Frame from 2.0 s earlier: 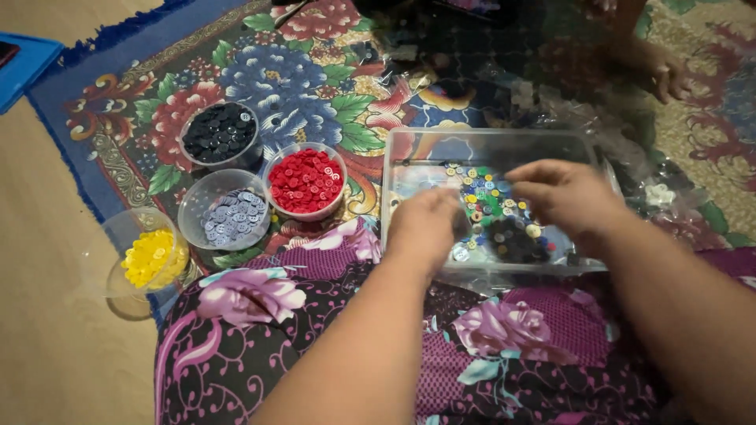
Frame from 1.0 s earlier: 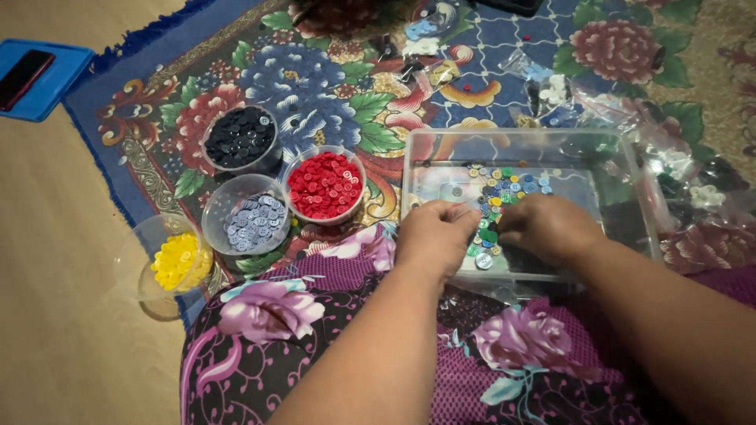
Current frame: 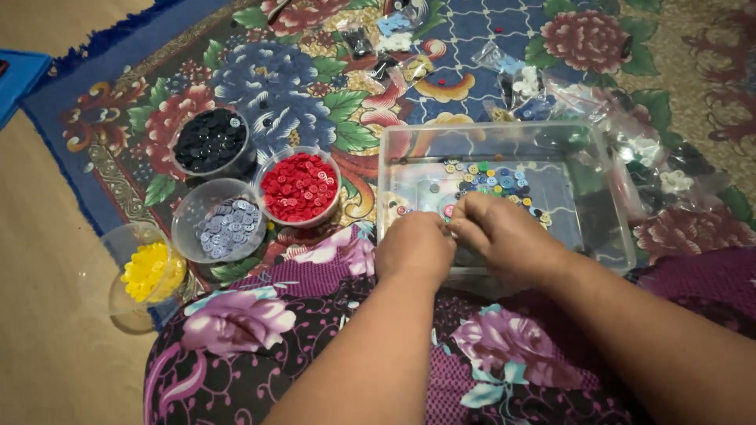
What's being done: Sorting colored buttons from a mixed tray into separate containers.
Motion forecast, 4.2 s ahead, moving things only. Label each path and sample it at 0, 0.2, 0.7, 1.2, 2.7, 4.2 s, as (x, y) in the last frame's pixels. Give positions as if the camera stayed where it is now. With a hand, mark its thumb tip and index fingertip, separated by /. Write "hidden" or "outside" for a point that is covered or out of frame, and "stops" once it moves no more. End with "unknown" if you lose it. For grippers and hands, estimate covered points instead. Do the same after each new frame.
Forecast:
left hand: (443, 246)/(445, 241) (442, 240)/(447, 238) (442, 231)/(444, 235) (445, 234)/(448, 244) (445, 237)/(451, 232) (452, 216)/(458, 216)
right hand: (454, 227)/(461, 232) (454, 230)/(459, 238) (514, 240)/(519, 234) (514, 235)/(521, 231) (457, 239)/(446, 242) (469, 226)/(467, 227)

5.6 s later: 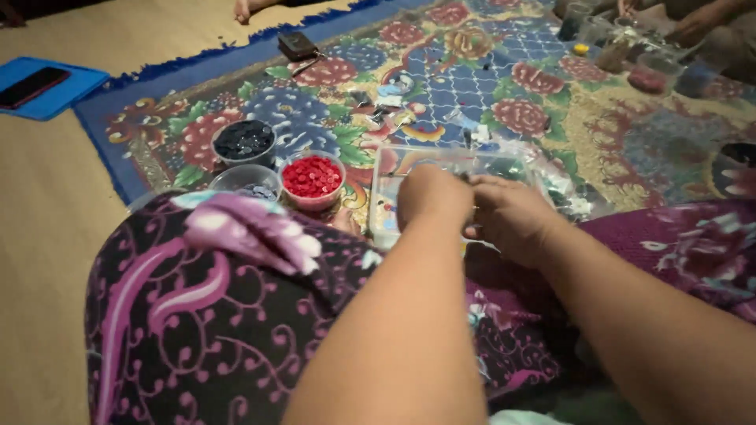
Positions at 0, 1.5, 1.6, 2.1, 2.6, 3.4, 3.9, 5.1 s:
small clear bag of dark buttons: (468, 195) (475, 196) (507, 169) hidden hidden hidden hidden hidden
left hand: (459, 192)/(444, 193) (464, 189)/(433, 195) (462, 191)/(427, 195) (447, 199)/(447, 213) (446, 205)/(450, 221) (450, 208)/(452, 217) (453, 210)/(453, 221) (453, 213)/(450, 225)
right hand: (463, 200)/(460, 189) (484, 179)/(484, 179) (529, 157)/(524, 157) (539, 200)/(548, 205) (565, 192)/(563, 198) (555, 195)/(556, 194) (542, 190)/(550, 202) (535, 187)/(548, 194)

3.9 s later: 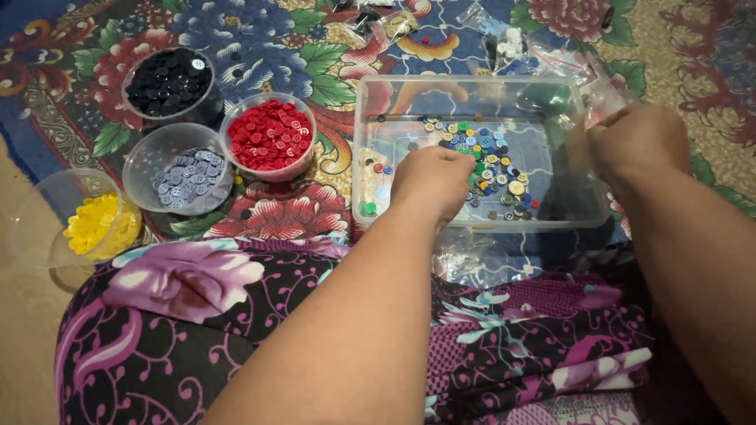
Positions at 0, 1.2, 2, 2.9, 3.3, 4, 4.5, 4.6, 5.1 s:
small clear zip bag for green buttons: hidden (567, 125) (460, 183) (449, 172) (447, 175) (444, 171) (445, 163) (441, 169) (449, 185)
left hand: (467, 163)/(468, 173) (467, 166)/(464, 178) (452, 185)/(441, 189) (454, 173)/(435, 189) (444, 175)/(420, 180) (438, 176)/(416, 180) (437, 166)/(420, 165) (432, 164)/(419, 165) (433, 169)/(424, 169)
right hand: (595, 124)/(604, 140) (585, 121)/(603, 130) (455, 186)/(460, 191) (446, 178)/(448, 186) (449, 176)/(453, 188) (445, 169)/(448, 185) (446, 172)/(446, 162) (447, 178)/(443, 169) (453, 200)/(461, 198)

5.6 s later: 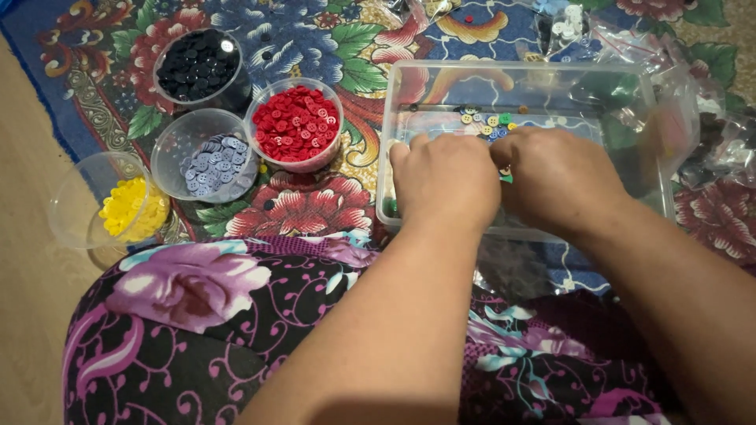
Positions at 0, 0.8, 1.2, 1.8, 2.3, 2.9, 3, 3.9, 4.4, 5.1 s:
small clear zip bag for green buttons: (499, 168) (483, 143) (442, 136) (457, 144) (460, 140) (467, 148) (467, 146) (473, 148) stops
green button: hidden hidden hidden hidden hidden hidden hidden (520, 128) (478, 142) hidden
left hand: (474, 160)/(470, 168) (468, 149)/(470, 149) (427, 154)/(434, 126) (437, 153)/(444, 140) (444, 164)/(454, 141) (453, 165)/(457, 150) (456, 164)/(462, 162) (466, 166)/(464, 159) (453, 169)/(464, 147) (456, 174)/(459, 160)
right hand: (502, 186)/(504, 176) (521, 173)/(493, 153) (513, 174)/(511, 150) (488, 137)/(490, 137) (540, 131)/(538, 119) (489, 141)/(487, 141) (473, 156)/(471, 152) (525, 141)/(525, 136) (491, 137)/(493, 139) (497, 156)/(500, 146)

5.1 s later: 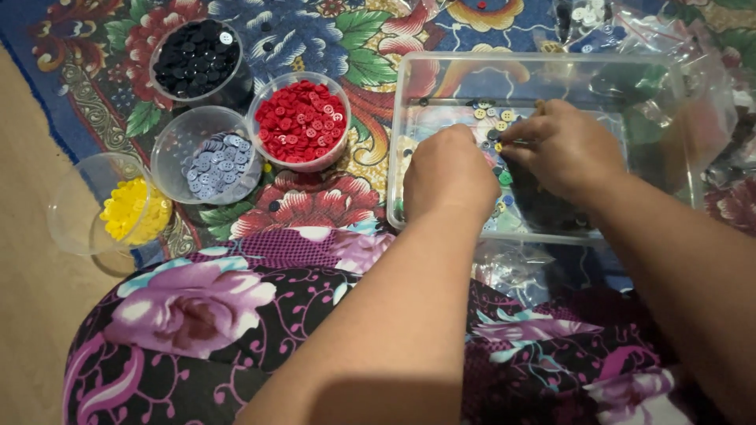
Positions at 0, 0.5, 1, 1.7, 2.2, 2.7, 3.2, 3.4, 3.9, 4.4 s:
left hand: (467, 175)/(469, 158) (472, 165)/(472, 162) (470, 156)/(476, 143) (443, 143)/(450, 146) (458, 155)/(457, 152) (467, 158)/(462, 154) (469, 160)/(464, 157) (463, 164)/(465, 156) (466, 158)/(474, 145) (482, 158)/(468, 149)
right hand: (510, 152)/(512, 140) (523, 142)/(523, 129) (494, 129)/(502, 139) (488, 171)/(491, 163) (484, 146)/(486, 148) (549, 153)/(553, 143) (555, 178)/(550, 168) (542, 166)/(541, 148) (497, 141)/(494, 136) (523, 178)/(520, 172)

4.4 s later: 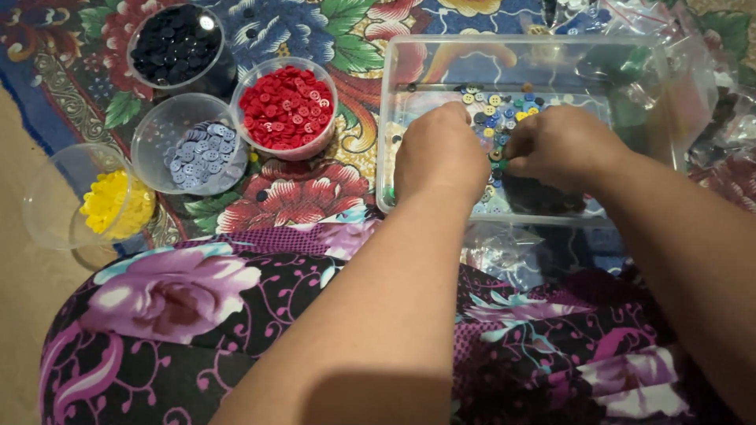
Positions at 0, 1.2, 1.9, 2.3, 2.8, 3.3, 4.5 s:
small clear zip bag for green buttons: hidden hidden (478, 124) (478, 123) (478, 122) (449, 90) (450, 89)
green button: hidden hidden hidden hidden (484, 120) (450, 90) hidden
left hand: (478, 146)/(464, 137) (466, 148)/(468, 143) (460, 150)/(471, 143) (456, 142)/(458, 131) (460, 145)/(467, 135) (432, 101)/(441, 77) (432, 127)/(440, 103)
right hand: (519, 167)/(516, 161) (516, 157)/(508, 137) (500, 109)/(497, 109) (491, 183)/(493, 168) (502, 116)/(504, 121) (500, 195)/(479, 202) (557, 154)/(558, 145)

